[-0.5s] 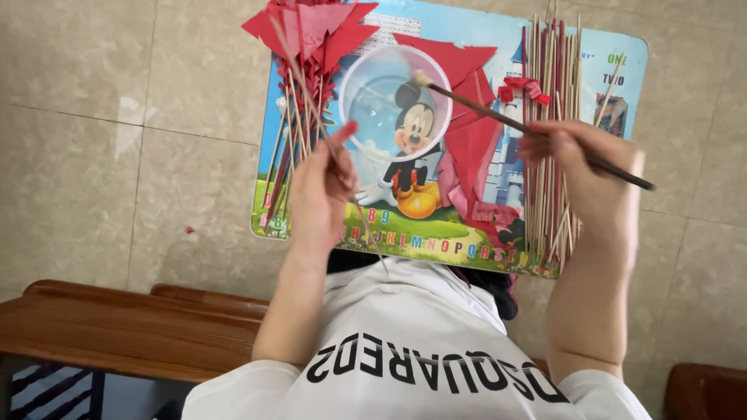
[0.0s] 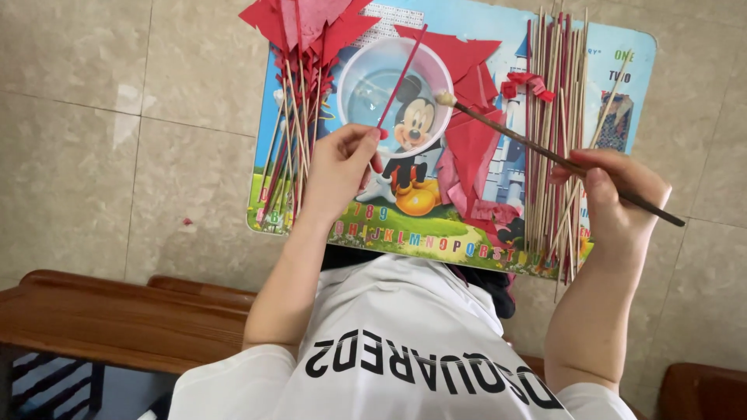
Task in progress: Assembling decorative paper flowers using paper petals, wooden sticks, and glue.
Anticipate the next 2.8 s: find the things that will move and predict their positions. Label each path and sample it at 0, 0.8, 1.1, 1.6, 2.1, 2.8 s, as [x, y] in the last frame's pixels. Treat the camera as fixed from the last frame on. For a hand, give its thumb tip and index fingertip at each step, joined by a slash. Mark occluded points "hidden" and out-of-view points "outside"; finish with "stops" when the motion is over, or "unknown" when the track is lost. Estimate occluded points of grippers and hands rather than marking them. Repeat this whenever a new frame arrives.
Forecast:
long dark-handled paintbrush: [563, 161] [524, 144] [502, 169] [530, 130] [472, 121] [496, 103]
thin red wooden stick: [381, 123] [386, 133] [382, 131] [386, 136] [386, 118] [614, 167]
left hand: [377, 137]/[387, 139] [382, 147]/[390, 149] [380, 143]/[389, 145] [383, 150]/[388, 152] [393, 141]/[401, 135] [434, 363]/[445, 370]
right hand: [588, 169]/[575, 161] [552, 168]/[544, 157] [534, 187]/[524, 174] [553, 158]/[544, 146] [504, 147]/[513, 110] [587, 203]/[562, 203]

